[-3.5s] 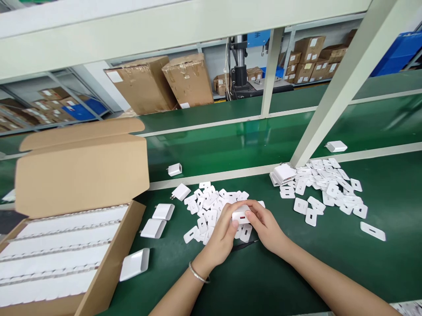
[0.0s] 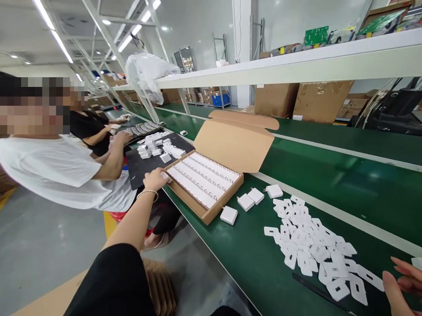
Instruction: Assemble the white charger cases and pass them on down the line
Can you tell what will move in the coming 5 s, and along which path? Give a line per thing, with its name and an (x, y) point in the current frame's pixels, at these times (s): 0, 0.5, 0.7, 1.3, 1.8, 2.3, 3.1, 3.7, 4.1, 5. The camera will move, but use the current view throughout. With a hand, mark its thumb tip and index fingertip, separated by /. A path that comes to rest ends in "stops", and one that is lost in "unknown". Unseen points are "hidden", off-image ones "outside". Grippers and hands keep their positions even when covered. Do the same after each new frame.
white charger case: outside outside outside outside (359, 258) (325, 265) (335, 275) (330, 267) (332, 270) (335, 272)
white charger case: hidden hidden hidden outside (382, 253) stops
white slotted cover plate: outside outside outside outside outside outside (356, 283) (341, 271) (338, 277) (342, 278)

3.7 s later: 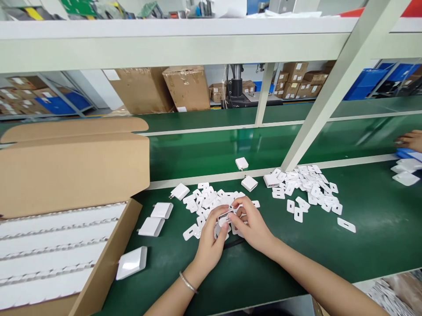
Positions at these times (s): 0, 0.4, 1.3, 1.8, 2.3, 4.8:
left hand: (226, 220)/(231, 210) (228, 225)/(233, 214) (222, 221)/(234, 214) (223, 223)/(232, 215) (220, 222)/(233, 216) outside
right hand: (229, 213)/(231, 209) (230, 215)/(226, 212) (232, 215)/(230, 214) (230, 225)/(226, 212) (228, 223)/(227, 213) (283, 208)/(277, 200)

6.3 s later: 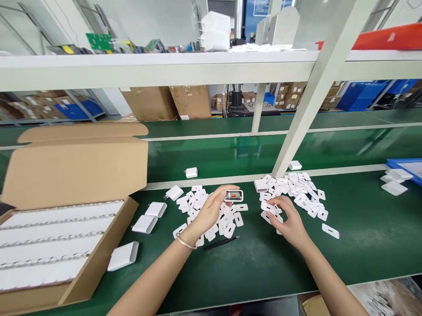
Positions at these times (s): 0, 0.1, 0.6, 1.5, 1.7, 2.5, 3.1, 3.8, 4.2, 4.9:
white charger case: (233, 195) (228, 200) (225, 208) (225, 213) (225, 213) (223, 214) (225, 214) (225, 210) (226, 211) (222, 214)
white slotted cover plate: (268, 207) (263, 208) (226, 207) (225, 214) (225, 215) (222, 215) (224, 216) (225, 214) (227, 216) (223, 218)
left hand: (225, 188)/(238, 189) (220, 193)/(235, 194) (217, 201)/(230, 202) (218, 209)/(231, 206) (218, 210)/(229, 207) (217, 211)/(226, 207) (224, 215)/(230, 208) (222, 212)/(225, 206) (223, 214)/(225, 203) (219, 216)/(224, 213)
right hand: (268, 210)/(267, 206) (264, 210)/(261, 205) (229, 211)/(221, 202) (229, 208)/(224, 208) (231, 207)/(223, 209) (224, 213)/(221, 207) (229, 209)/(223, 210) (225, 215)/(224, 209) (229, 211)/(225, 208) (223, 220)/(221, 209)

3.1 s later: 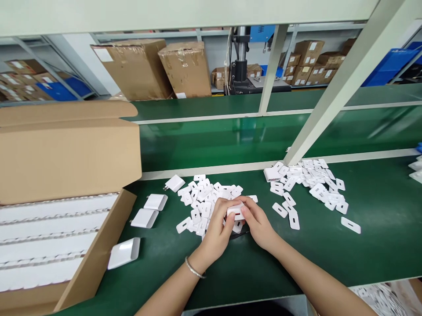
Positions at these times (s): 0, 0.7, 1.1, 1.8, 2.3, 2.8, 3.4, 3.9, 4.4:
white slotted cover plate: (236, 214) (238, 213) (239, 215) (234, 217) (237, 217) (235, 222) (232, 221) (235, 223) hidden
left hand: (235, 212)/(242, 204) (234, 210)/(236, 202) (235, 212)/(235, 198) (230, 214)/(235, 210) (234, 219)/(234, 203) (228, 220)/(238, 213) (227, 216)/(235, 214) (229, 221)/(238, 213) (228, 212)/(229, 190)
right hand: (241, 205)/(233, 205) (236, 213)/(234, 205) (242, 209)/(235, 204) (234, 218)/(231, 205) (237, 218)/(234, 201) (233, 225)/(232, 205) (237, 219)/(231, 207) (235, 224)/(233, 205) (237, 216)/(233, 202)

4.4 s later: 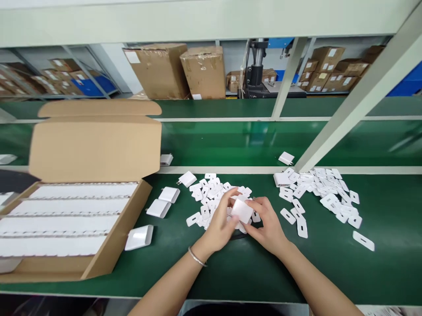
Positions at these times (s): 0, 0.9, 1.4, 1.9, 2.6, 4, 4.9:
white charger case: (242, 211) outside (4, 256) hidden hidden (57, 262) (57, 262)
white charger case: (166, 160) (166, 160) (166, 160) (166, 160) (256, 160) (261, 213) (266, 213)
white slotted cover plate: hidden hidden hidden (285, 194) (278, 195) (257, 214) (256, 223)
left hand: (238, 212)/(240, 191) outside (22, 250)/outside unknown

